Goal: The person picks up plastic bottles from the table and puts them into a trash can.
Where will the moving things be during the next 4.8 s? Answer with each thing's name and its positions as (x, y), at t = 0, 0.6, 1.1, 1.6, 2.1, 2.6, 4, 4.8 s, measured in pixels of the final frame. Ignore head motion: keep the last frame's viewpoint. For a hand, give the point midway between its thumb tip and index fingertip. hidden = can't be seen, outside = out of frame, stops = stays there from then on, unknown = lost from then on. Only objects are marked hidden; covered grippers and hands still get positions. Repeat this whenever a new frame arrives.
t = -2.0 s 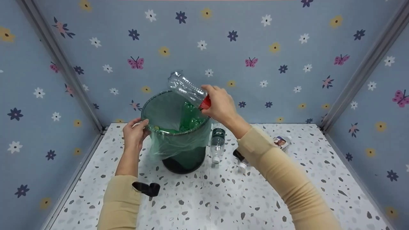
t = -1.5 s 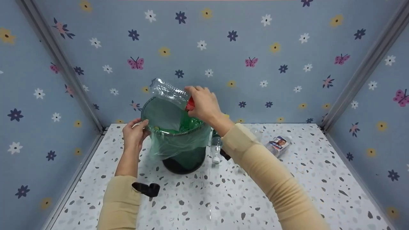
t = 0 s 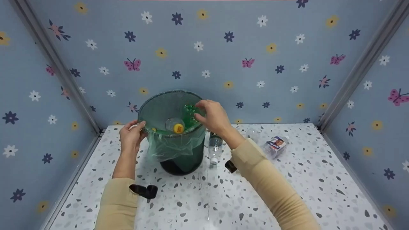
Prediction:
large clear bottle with blue and orange label: (274, 146) (274, 146) (274, 146) (274, 146) (274, 146) (278, 142) (275, 146) (270, 154)
right hand: (190, 108) (211, 120) (231, 131) (248, 139) (259, 147) (261, 147) (258, 151) (262, 152)

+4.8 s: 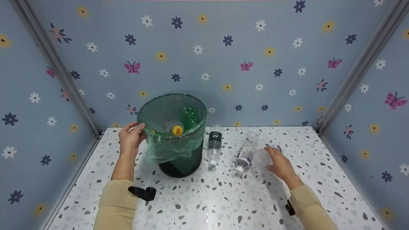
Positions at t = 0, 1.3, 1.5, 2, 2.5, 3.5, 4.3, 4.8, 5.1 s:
large clear bottle with blue and orange label: (267, 155) (256, 138) (252, 133) (242, 118) (222, 105) (177, 102) (156, 124) stops
right hand: (261, 154) (264, 140) (262, 134) (255, 120) (237, 105) (184, 95) (167, 105) (184, 109) (198, 111)

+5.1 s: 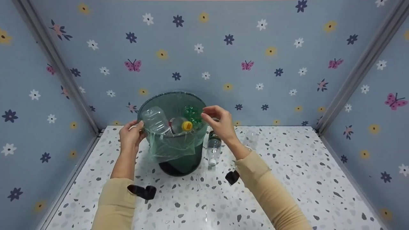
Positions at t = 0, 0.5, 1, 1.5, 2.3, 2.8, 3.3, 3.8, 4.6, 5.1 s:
clear bottle with white and purple label: (249, 141) (249, 141) (249, 141) (249, 141) (245, 151) (245, 151) (245, 151) (244, 151) (239, 134) (230, 116)
left hand: (136, 118) (138, 120) (142, 125) stops
right hand: (198, 110) (220, 119) (235, 134) (247, 141) (246, 150) (245, 152) (242, 153) (244, 153) (239, 137) (232, 122)

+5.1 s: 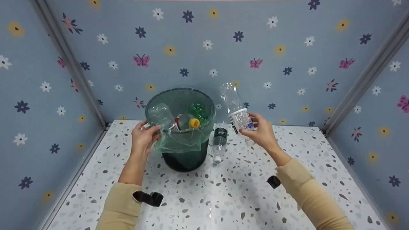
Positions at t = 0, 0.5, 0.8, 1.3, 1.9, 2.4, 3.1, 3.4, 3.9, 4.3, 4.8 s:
clear bottle with white and purple label: (238, 114) (217, 99) (206, 98) (196, 101) (186, 101) stops
right hand: (240, 119) (223, 105) (213, 103) (204, 102) (201, 95) (213, 105) (221, 123) (222, 131) (220, 143) (215, 151) (222, 153)

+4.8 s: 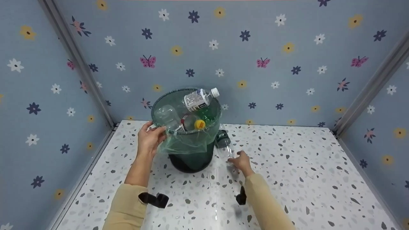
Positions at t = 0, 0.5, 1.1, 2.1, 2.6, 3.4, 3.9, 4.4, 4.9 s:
clear bottle with dark green label: (225, 144) (231, 149) (238, 159) (238, 159) (242, 155) (250, 139) (237, 121) (206, 106) (190, 101)
right hand: (229, 154) (243, 159) (255, 164) (244, 160) (249, 157) (259, 144) (246, 127) (218, 110) (201, 104)

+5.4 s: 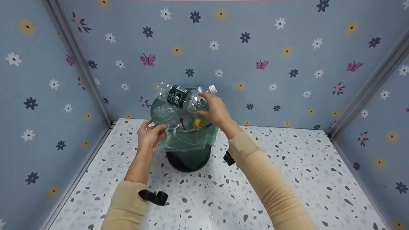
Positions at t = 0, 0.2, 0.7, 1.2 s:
right hand: (192, 100) (190, 100) (193, 101) (215, 111)

